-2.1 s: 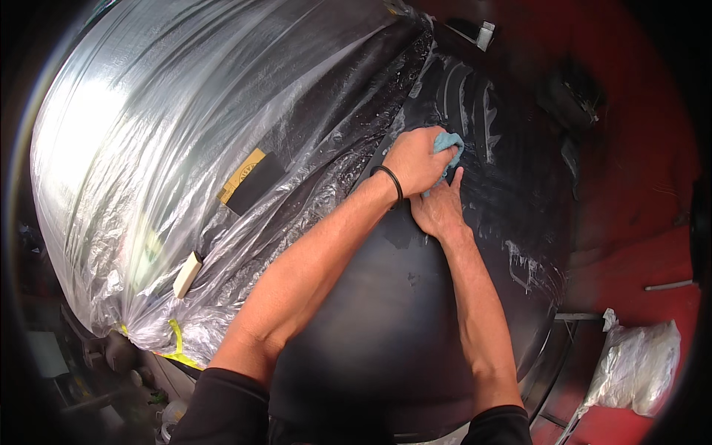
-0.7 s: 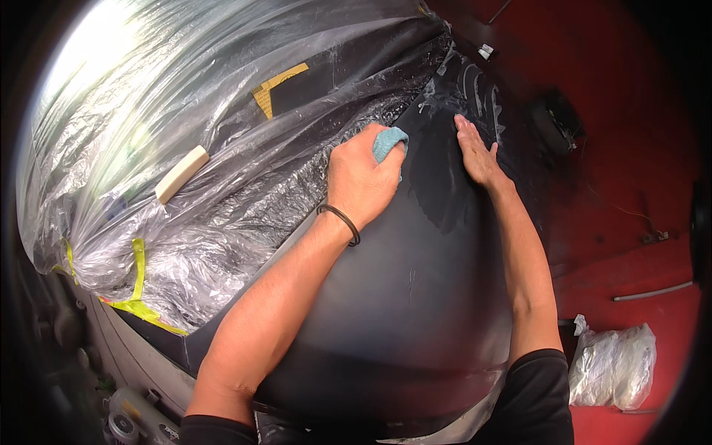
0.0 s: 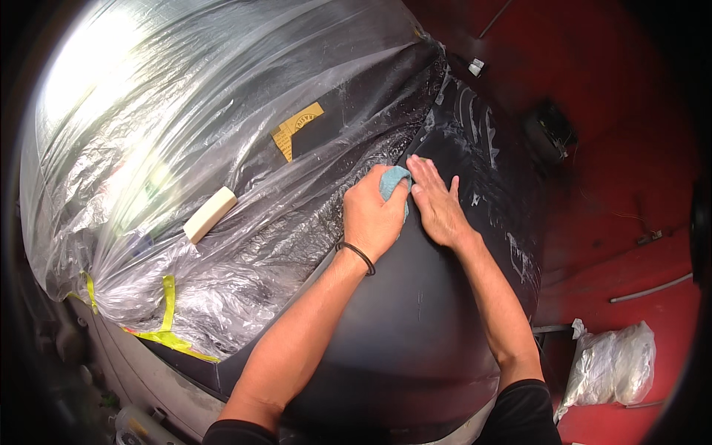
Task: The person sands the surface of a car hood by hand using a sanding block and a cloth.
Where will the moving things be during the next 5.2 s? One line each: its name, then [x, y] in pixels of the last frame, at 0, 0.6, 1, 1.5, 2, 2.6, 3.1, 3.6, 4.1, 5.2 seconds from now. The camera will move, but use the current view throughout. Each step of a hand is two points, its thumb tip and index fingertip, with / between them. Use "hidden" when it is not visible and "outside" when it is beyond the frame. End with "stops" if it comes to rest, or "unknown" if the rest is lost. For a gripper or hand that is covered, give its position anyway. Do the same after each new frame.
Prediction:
light blue cloth: [394, 181] [389, 184] [397, 185] [419, 195] [427, 199] [418, 198] [423, 196] [407, 188] [422, 196] [412, 196]
left hand: [404, 180]/[398, 175] [398, 181]/[391, 174] [408, 184]/[402, 178] [422, 196]/[417, 187] [430, 199]/[425, 189] [424, 198]/[419, 188] [429, 195]/[423, 185] [413, 185]/[410, 179] [425, 195]/[421, 186] [420, 190]/[417, 182]
right hand: [421, 190]/[418, 164] [409, 205]/[404, 178] [432, 162]/[433, 143] [459, 163]/[460, 146] [480, 165]/[483, 154] [471, 177]/[472, 162] [468, 165]/[469, 150] [462, 162]/[460, 144] [460, 148]/[459, 131] [449, 132]/[451, 119]

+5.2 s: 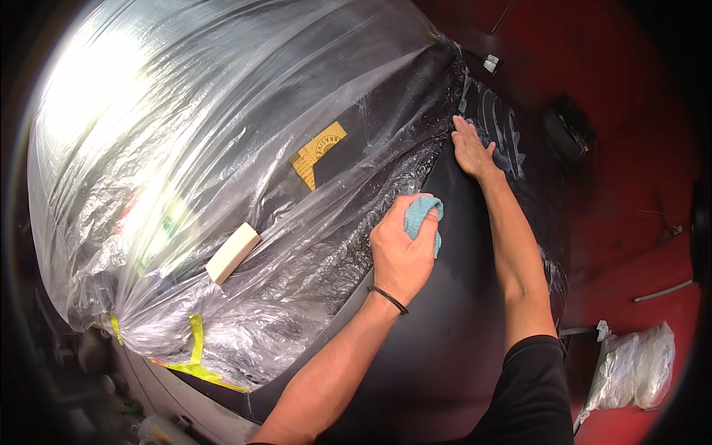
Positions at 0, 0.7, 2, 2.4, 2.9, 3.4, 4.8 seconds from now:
light blue cloth: [422, 217] [396, 216] [417, 215] [402, 211] [399, 209] [387, 207] [430, 219]
small folded piece of sandpaper: hidden [441, 213] hidden hidden hidden [419, 210] hidden
left hand: [430, 210]/[426, 201] [410, 212]/[407, 202] [427, 211]/[422, 201] [413, 206]/[407, 195] [408, 203]/[404, 193] [395, 197]/[393, 191] [435, 216]/[430, 206]
right hand: [454, 137]/[455, 121] [445, 248]/[441, 216] [473, 193]/[467, 171] [425, 248]/[417, 215] [421, 251]/[413, 220] [422, 234]/[415, 202] [491, 182]/[492, 167]

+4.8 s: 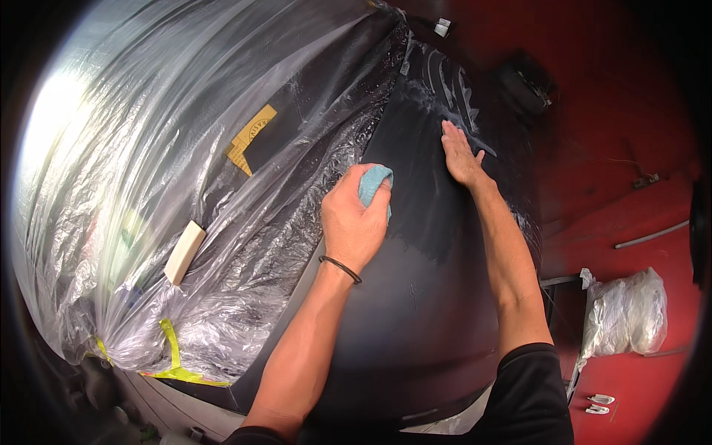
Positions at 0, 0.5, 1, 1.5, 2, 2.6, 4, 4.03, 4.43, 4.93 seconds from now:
light blue cloth: [374, 184] [375, 181] [375, 181] [355, 178] [337, 181] [324, 181] [357, 183] [367, 173] [450, 45] [335, 189]
small folded piece of sandpaper: hidden hidden hidden hidden [382, 159] hidden [377, 194] [372, 210] [361, 213] [370, 210]
left hand: [378, 180]/[372, 171] [379, 178]/[374, 170] [381, 177]/[376, 169] [367, 171]/[362, 164] [338, 166]/[339, 161] [316, 161]/[327, 160] [384, 178]/[376, 174] [386, 174]/[380, 170] [463, 48]/[443, 55] [349, 181]/[340, 180]
right hand: [440, 139]/[441, 124] [461, 149]/[458, 133] [446, 138]/[442, 120] [416, 149]/[408, 126] [394, 183]/[377, 155] [385, 159]/[371, 132] [379, 232]/[370, 197] [369, 260]/[357, 223] [362, 259]/[348, 220] [373, 255]/[358, 216]

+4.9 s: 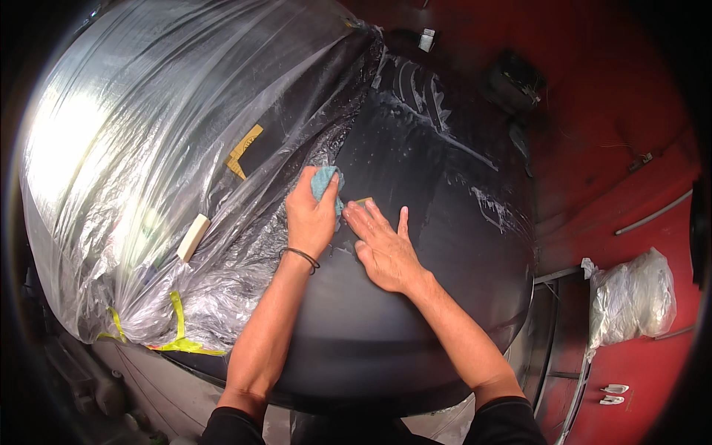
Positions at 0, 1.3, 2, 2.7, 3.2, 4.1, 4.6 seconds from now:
light blue cloth: [326, 185] [329, 202] [329, 200] [339, 197] [331, 197] [306, 196] [310, 199]
small folded piece of sandpaper: [360, 205] [402, 235] hidden hidden hidden hidden hidden
left hand: [336, 177]/[330, 178] [338, 198]/[333, 194] [339, 196]/[334, 191] [346, 189]/[342, 188] [337, 184]/[335, 183] [307, 183]/[308, 182] [315, 189]/[312, 185]
right hand: [364, 244]/[351, 211] [401, 271]/[394, 242] [408, 178]/[404, 158] [419, 128]/[418, 116] [398, 119]/[394, 107] [358, 179]/[349, 157] [363, 163]/[354, 143]

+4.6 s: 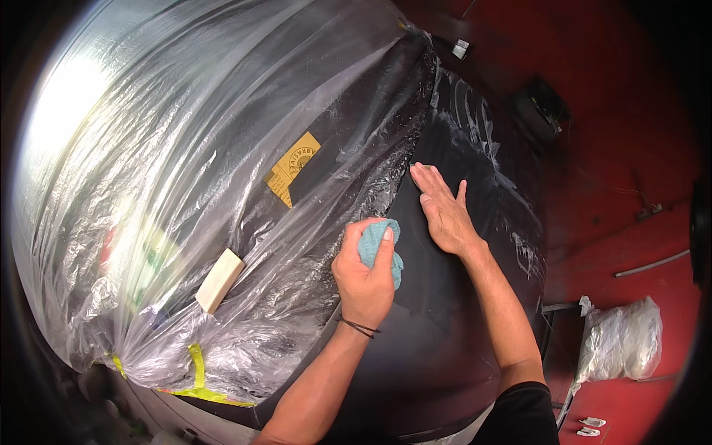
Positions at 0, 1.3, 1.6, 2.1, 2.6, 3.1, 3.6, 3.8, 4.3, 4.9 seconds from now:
light blue cloth: [378, 243] [401, 247] [379, 245] [379, 245] [387, 244] [389, 240] [390, 240] [385, 240] [388, 242] [401, 243]
small folded piece of sandpaper: hidden hidden [475, 228] [463, 265] [440, 272] [430, 224] [422, 210] [419, 204] [412, 191] [418, 189]
left hand: [388, 233]/[383, 226] [412, 237]/[409, 229] [388, 236]/[387, 227] [389, 234]/[387, 229] [398, 234]/[392, 229] [402, 231]/[394, 227] [401, 230]/[395, 224] [394, 227]/[388, 221] [396, 227]/[391, 222] [411, 235]/[406, 228]
right hand: [426, 197]/[416, 171] [506, 179]/[508, 167] [471, 259]/[465, 231] [457, 298]/[452, 268] [436, 311]/[430, 278] [436, 257]/[434, 224] [423, 225]/[421, 191] [421, 241]/[409, 208] [415, 223]/[404, 193] [471, 195]/[470, 171]

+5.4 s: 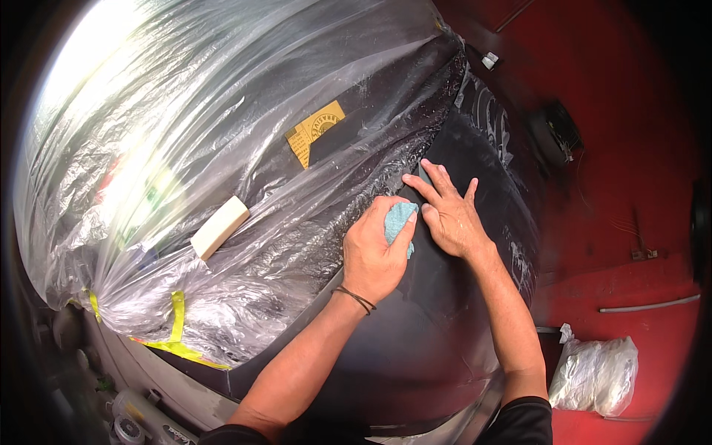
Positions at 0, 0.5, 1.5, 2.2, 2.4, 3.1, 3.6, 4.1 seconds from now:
light blue cloth: [400, 222] [390, 219] [504, 136] [368, 236] [393, 236] [386, 237] stops
small folded piece of sandpaper: [425, 175] hidden hidden [400, 227] hidden hidden hidden hidden
left hand: [409, 214]/[402, 203] [402, 213]/[392, 203] [513, 147]/[491, 146] [385, 218]/[377, 232] [408, 221]/[399, 234] [403, 223]/[395, 236] [403, 214]/[393, 227] [403, 218]/[393, 234]
right hand: [430, 206]/[411, 177] [426, 218]/[423, 185] [443, 216]/[447, 186] [399, 271]/[384, 235] [467, 180]/[464, 153] [498, 194]/[499, 175] [512, 218]/[511, 198] [495, 198]/[492, 174]

